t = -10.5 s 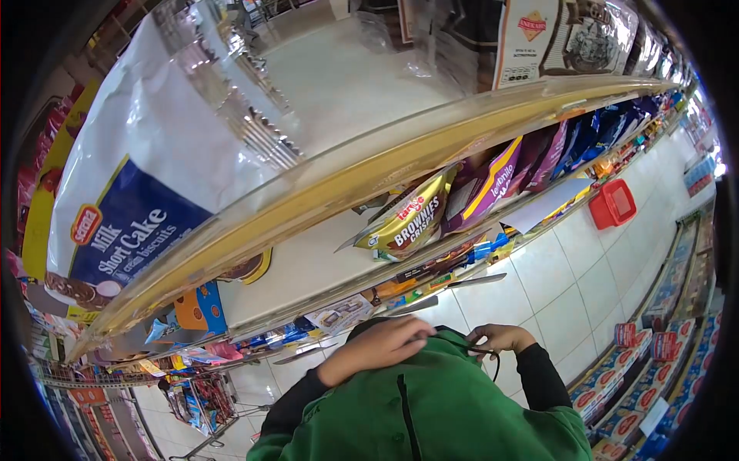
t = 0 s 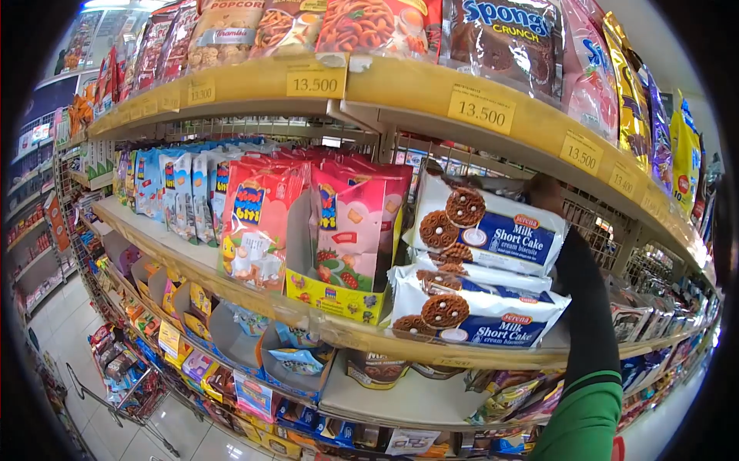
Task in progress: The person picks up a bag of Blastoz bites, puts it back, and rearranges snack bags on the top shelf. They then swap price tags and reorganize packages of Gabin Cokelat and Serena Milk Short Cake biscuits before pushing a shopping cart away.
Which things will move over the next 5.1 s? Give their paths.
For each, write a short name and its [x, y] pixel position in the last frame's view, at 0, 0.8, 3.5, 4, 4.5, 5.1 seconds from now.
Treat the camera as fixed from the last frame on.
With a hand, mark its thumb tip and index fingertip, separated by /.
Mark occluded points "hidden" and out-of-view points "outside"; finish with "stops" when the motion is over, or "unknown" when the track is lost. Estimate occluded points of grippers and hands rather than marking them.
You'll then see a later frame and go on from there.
right hand: [529, 182]/[534, 182] [549, 209]/[548, 199] unknown

